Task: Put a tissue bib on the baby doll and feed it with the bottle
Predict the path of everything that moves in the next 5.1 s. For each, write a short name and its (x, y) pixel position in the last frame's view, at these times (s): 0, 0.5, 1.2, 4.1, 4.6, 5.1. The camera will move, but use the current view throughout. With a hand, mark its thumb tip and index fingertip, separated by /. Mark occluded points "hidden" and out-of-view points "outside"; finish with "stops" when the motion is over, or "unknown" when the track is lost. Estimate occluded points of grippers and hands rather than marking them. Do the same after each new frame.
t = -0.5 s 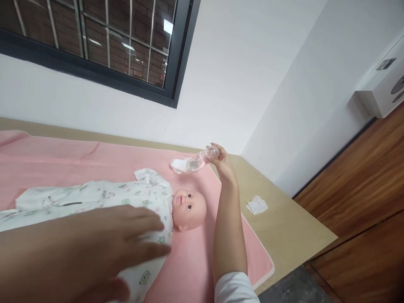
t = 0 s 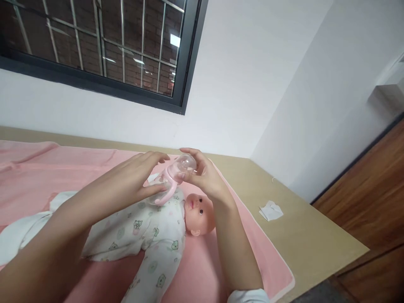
baby bottle with pink handles: (166, 181) (164, 178) (163, 182) hidden (125, 167) (124, 166)
clear bottle cap: (186, 165) (185, 166) (183, 173) (222, 181) (220, 181) (219, 178)
left hand: (167, 185)/(167, 163) (163, 189)/(174, 171) (161, 188)/(169, 179) unknown
right hand: (175, 175)/(180, 151) (171, 176)/(176, 151) (171, 179)/(172, 162) (220, 176)/(224, 178) (218, 176)/(223, 178) (218, 173)/(219, 173)

